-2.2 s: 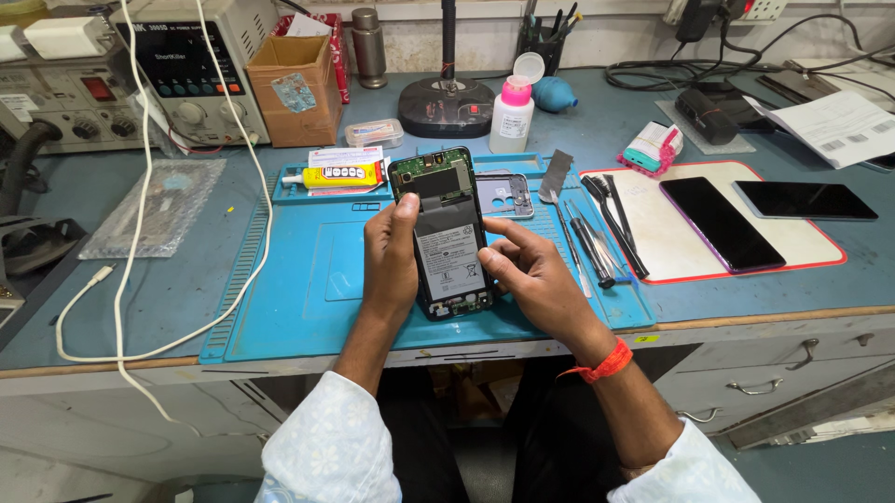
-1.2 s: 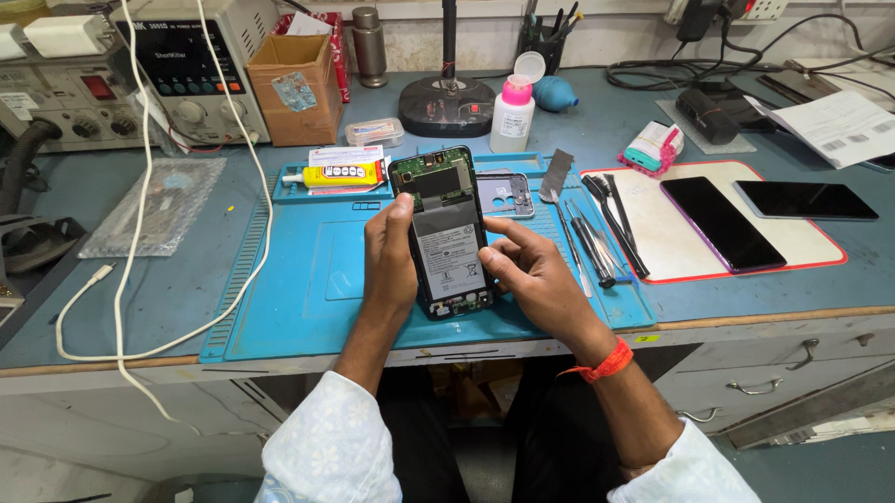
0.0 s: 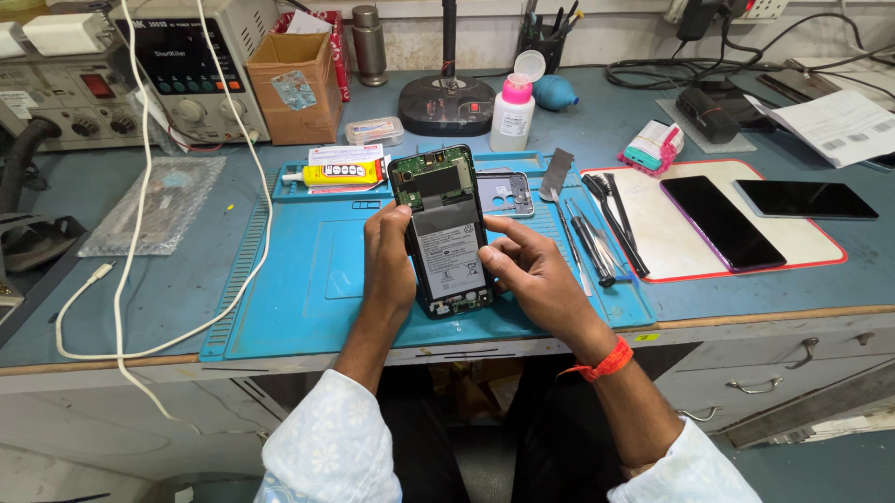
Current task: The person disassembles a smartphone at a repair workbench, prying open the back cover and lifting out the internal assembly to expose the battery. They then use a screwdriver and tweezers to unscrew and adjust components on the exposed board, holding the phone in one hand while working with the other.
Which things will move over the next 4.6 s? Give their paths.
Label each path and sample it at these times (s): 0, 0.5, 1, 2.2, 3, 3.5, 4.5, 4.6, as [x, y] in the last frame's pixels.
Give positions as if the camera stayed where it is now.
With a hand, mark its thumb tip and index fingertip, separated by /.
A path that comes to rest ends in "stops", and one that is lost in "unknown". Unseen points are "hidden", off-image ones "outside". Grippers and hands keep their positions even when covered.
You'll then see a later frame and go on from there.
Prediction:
opened smartphone with exposed battery: [442, 231] [441, 230] [457, 235] [467, 240] stops
left hand: [402, 207]/[430, 226] [401, 206]/[429, 224] [444, 211]/[455, 207] [464, 231]/[469, 214] stops
right hand: [482, 254]/[471, 221] [483, 255]/[472, 221] [496, 238]/[481, 216] [504, 202]/[489, 185] [502, 203]/[486, 187] [502, 202]/[486, 187] [502, 204]/[481, 198] [502, 203]/[481, 196]

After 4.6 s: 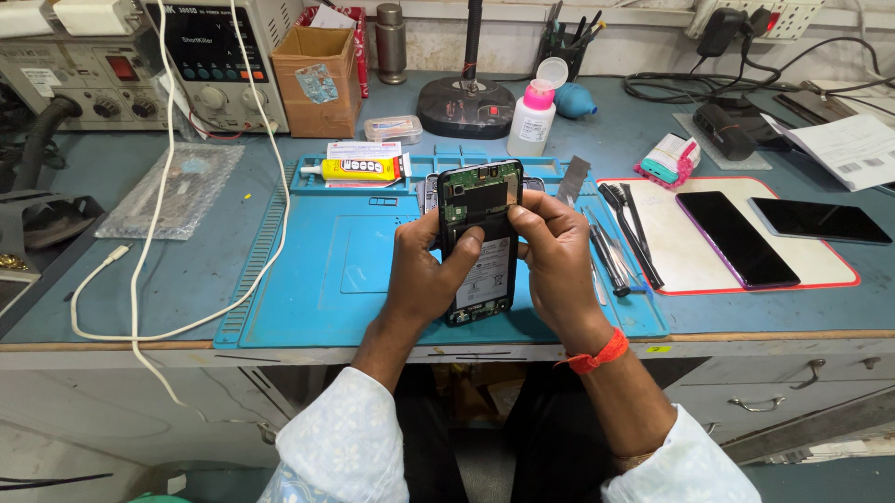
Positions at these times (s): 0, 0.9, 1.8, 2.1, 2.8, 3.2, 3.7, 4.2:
right hand: [517, 207]/[497, 199] [501, 212]/[492, 203] [508, 197]/[493, 208] [508, 203]/[494, 206] [484, 219]/[487, 212] [512, 209]/[490, 209] [516, 207]/[494, 210] [509, 210]/[490, 216]

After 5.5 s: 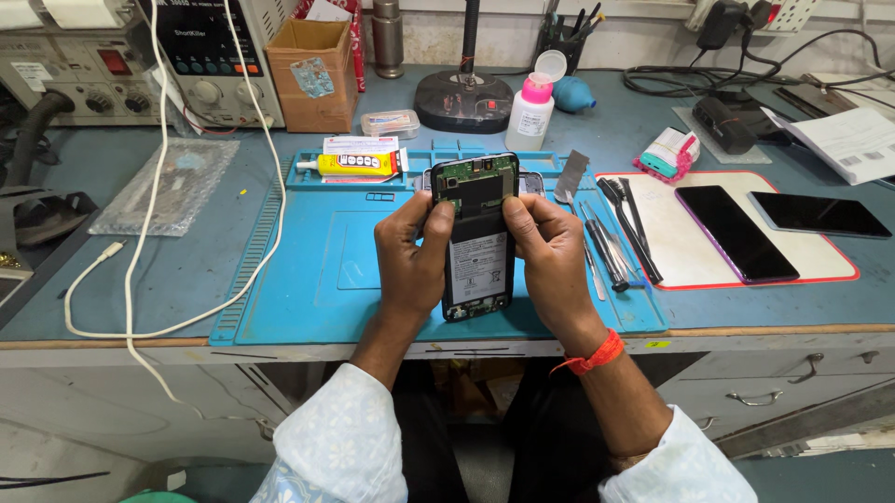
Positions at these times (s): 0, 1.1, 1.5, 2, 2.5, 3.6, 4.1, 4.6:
opened smartphone with exposed battery: [475, 238] [476, 238] [485, 237] [503, 221] [498, 228] [497, 238] stops
left hand: [447, 206]/[453, 222] [446, 207]/[449, 227] [454, 210]/[470, 218] [489, 226]/[499, 175] [497, 231]/[476, 167] [512, 260]/[469, 162] stops
right hand: [513, 202]/[489, 210] [515, 204]/[490, 214] [522, 201]/[502, 213] [537, 175]/[503, 185] [518, 208]/[521, 176] [516, 246]/[512, 199] stops

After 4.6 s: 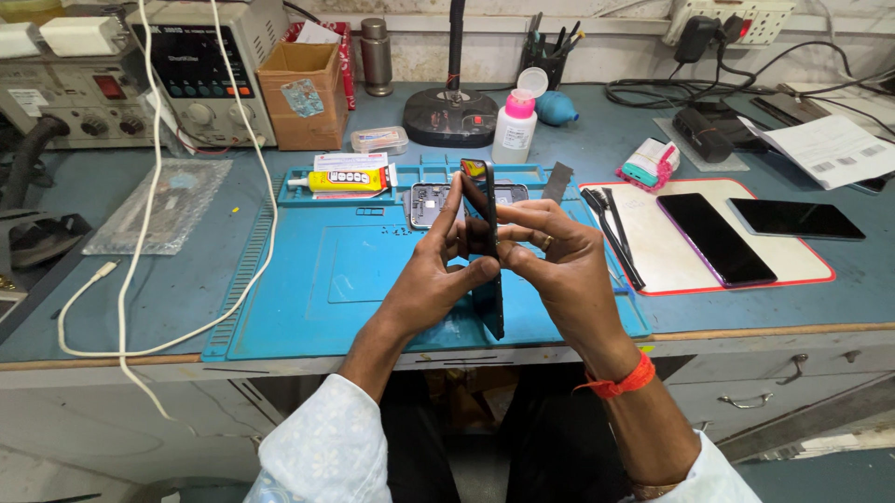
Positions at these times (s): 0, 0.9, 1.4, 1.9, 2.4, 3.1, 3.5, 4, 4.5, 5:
opened smartphone with exposed battery: [482, 247] [483, 247] [483, 247] [484, 247] [482, 247] [483, 248] [482, 248] [481, 247] [497, 234] [493, 235]
left hand: [497, 268]/[455, 176] [496, 268]/[455, 176] [497, 268]/[455, 175] [499, 267]/[455, 175] [498, 268]/[454, 176] [497, 267]/[452, 176] [496, 267]/[453, 176] [496, 269]/[451, 178] [486, 250]/[447, 174] [475, 259]/[465, 215]
right hand: [502, 254]/[493, 210] [502, 252]/[493, 209] [505, 252]/[496, 210] [504, 250]/[497, 210] [504, 251]/[496, 211] [502, 250]/[495, 209] [501, 250]/[496, 209] [502, 250]/[494, 209] [504, 253]/[521, 194] [501, 263]/[499, 226]

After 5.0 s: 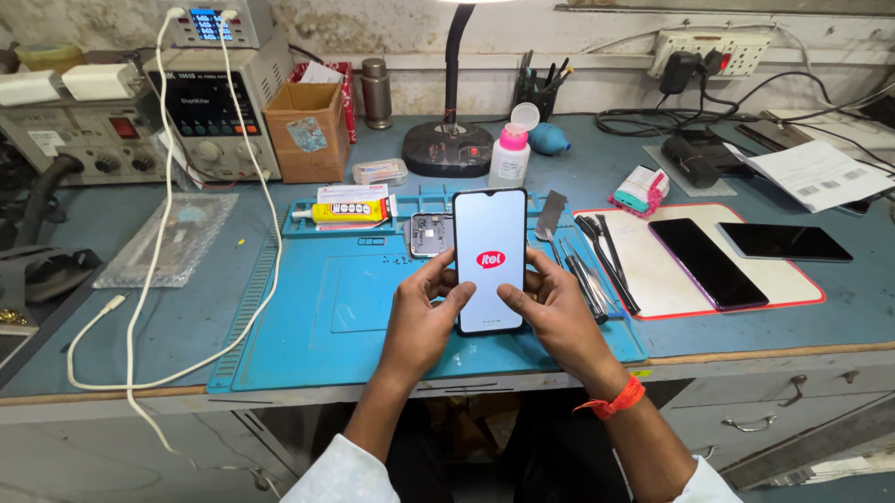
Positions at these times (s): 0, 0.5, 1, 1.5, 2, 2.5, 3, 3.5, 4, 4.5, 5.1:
opened smartphone with exposed battery: [491, 261] [492, 263] [492, 265] [491, 265] [484, 264] [449, 280] [447, 286] [457, 298] [462, 300] stops
left hand: [474, 286]/[464, 242] [472, 292]/[460, 245] [472, 293]/[459, 250] [471, 292]/[460, 249] [470, 294]/[445, 235] [473, 301]/[476, 266] [467, 294]/[464, 257] [471, 294]/[468, 264] [478, 296]/[476, 261] [479, 294]/[491, 269] [477, 300]/[482, 273]
right hand: [500, 289]/[497, 252] [503, 292]/[500, 259] [507, 287]/[501, 261] [502, 291]/[498, 261] [493, 305]/[498, 260] [468, 356]/[459, 278] [471, 321]/[472, 267] [496, 262]/[476, 239] [497, 270]/[480, 248] [491, 265]/[500, 256] [493, 280]/[483, 246]

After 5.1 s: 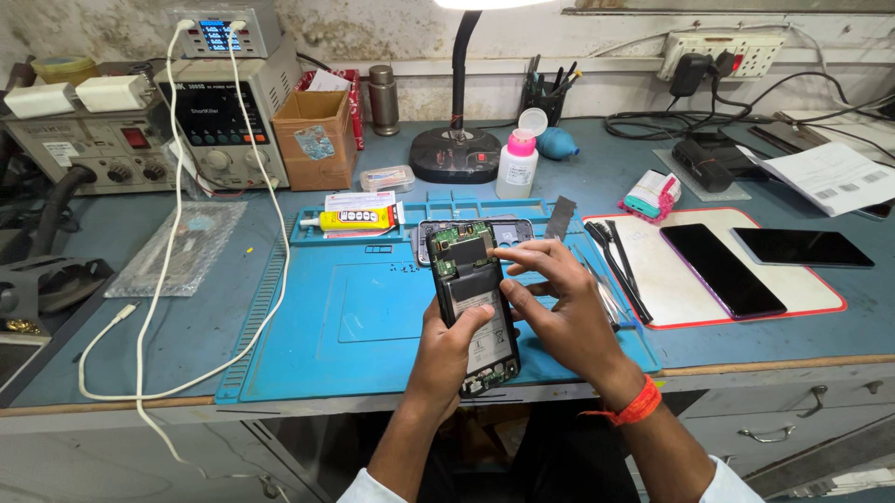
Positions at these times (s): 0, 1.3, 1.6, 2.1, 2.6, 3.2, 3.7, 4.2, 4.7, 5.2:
opened smartphone with exposed battery: [474, 309] [467, 331] [469, 336] [472, 343] [476, 360] [474, 362] [470, 355] [469, 344] stops
black precision screwdriver: hidden [596, 289] [614, 310] [655, 255] [573, 232] [542, 240] [535, 244] [528, 250] [534, 248] [538, 251]
left hand: [486, 307]/[490, 279] [474, 337]/[489, 281] [475, 361]/[492, 280] [477, 373]/[503, 300] [496, 334]/[504, 309] [502, 330]/[520, 310] [509, 302]/[525, 281] [518, 299]/[506, 251] [522, 286]/[520, 235] [531, 296]/[529, 229]
right hand: [501, 288]/[491, 253] [603, 307]/[622, 309] [619, 319]/[637, 317] [647, 258]/[648, 247] [565, 247]/[585, 176] [537, 257]/[548, 188] [532, 261]/[537, 199] [533, 266]/[528, 212] [537, 276]/[540, 204] [534, 279]/[541, 201]

